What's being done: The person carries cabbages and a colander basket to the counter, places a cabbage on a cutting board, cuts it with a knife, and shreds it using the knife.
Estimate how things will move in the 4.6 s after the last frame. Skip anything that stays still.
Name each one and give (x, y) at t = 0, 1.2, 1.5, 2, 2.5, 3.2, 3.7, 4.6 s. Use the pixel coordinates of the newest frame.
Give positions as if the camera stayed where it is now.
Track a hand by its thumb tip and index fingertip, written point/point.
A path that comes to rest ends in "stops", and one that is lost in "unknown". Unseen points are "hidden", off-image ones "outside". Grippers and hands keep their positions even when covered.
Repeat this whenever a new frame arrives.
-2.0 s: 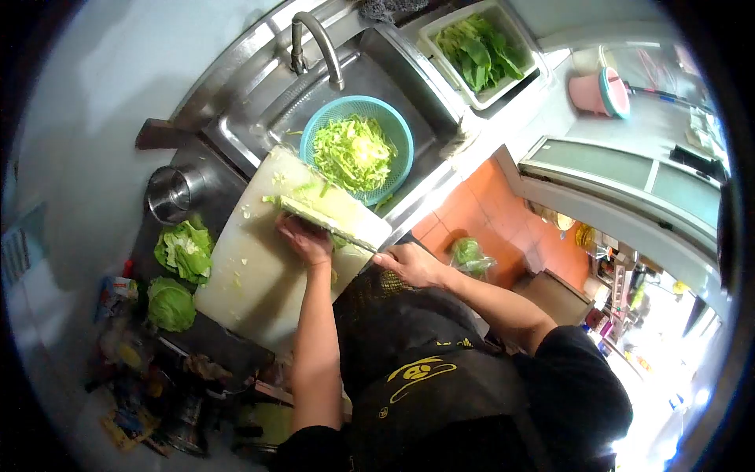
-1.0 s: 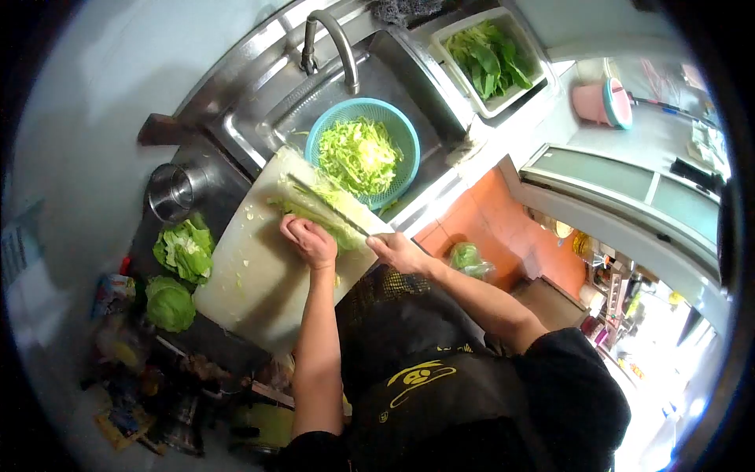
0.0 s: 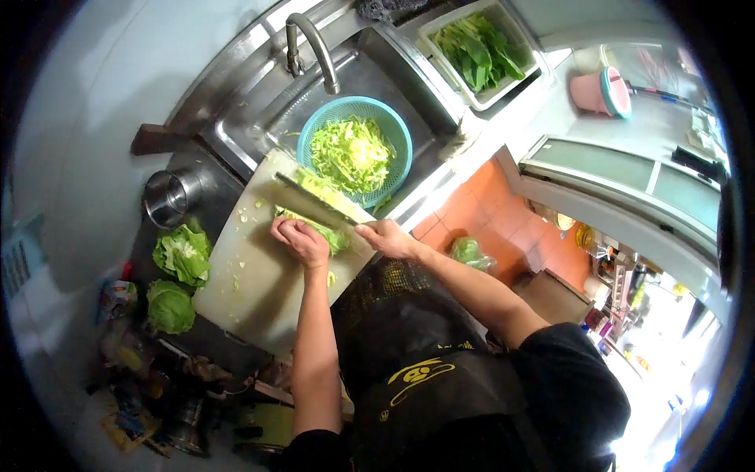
steel cleaver knife: (321, 203) (329, 236) (318, 229) (343, 195) (347, 221) (333, 249) (331, 244) (336, 249)
left hand: (300, 221)/(297, 225) (314, 221)/(286, 209) (302, 219)/(294, 222) (303, 229)/(298, 229) (306, 234)/(302, 234) (318, 256)/(307, 234) (314, 257)/(308, 235) (311, 255)/(305, 238)
right hand: (356, 227)/(372, 243) (372, 261)/(385, 269) (351, 247)/(362, 254) (374, 223)/(385, 235) (387, 252)/(395, 264) (378, 278)/(391, 281) (376, 270)/(390, 277) (375, 276)/(387, 281)

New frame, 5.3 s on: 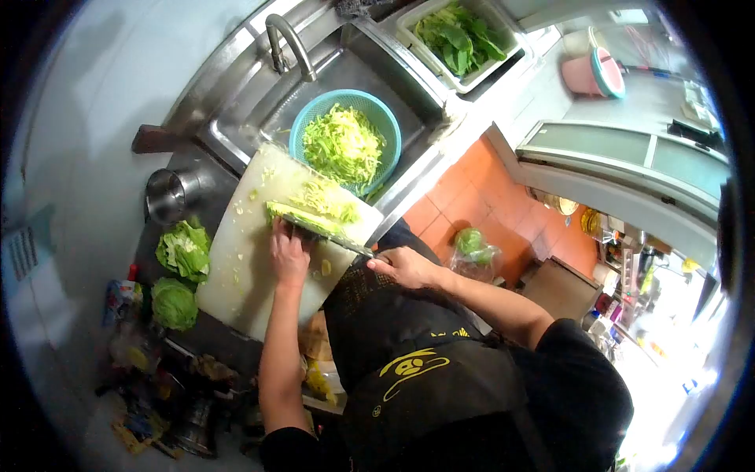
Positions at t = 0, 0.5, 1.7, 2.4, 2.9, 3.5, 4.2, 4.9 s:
steel cleaver knife: (329, 236) (323, 226) (321, 236) (321, 239) (313, 221) (305, 229) (331, 182) (304, 232)
right hand: (369, 263)/(383, 271) (364, 255)/(378, 263) (357, 264)/(371, 271) (356, 268)/(374, 274) (348, 252)/(361, 261) (338, 258)/(355, 267) (363, 212)/(380, 225) (340, 260)/(359, 268)

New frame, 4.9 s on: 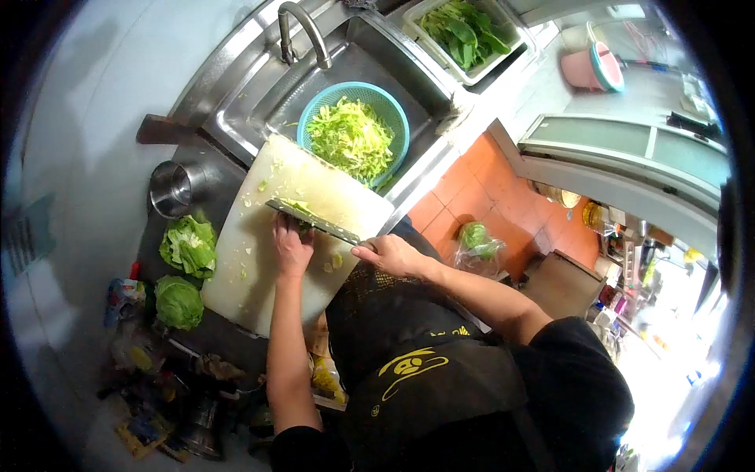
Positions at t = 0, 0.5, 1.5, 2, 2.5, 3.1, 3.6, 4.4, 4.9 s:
steel cleaver knife: (316, 223) (320, 221) (311, 211) (314, 214) (323, 220) (327, 228) (311, 214) (313, 222) (328, 232)
cut cabbage wedge: (298, 215) (303, 218) (307, 218) (307, 219) (307, 219) (307, 219) (311, 223) (309, 225) (308, 219)
left hand: (309, 230)/(293, 210) (314, 228)/(301, 209) (313, 225)/(301, 218) (315, 226)/(302, 212) (313, 227)/(304, 220) stops
right hand: (354, 250)/(373, 259) (359, 248)/(378, 256) (347, 231)/(364, 240) (351, 234)/(373, 245) (360, 239)/(377, 245) (370, 255)/(387, 261) (350, 239)/(366, 245) (348, 244)/(362, 249) (369, 258)/(387, 264)

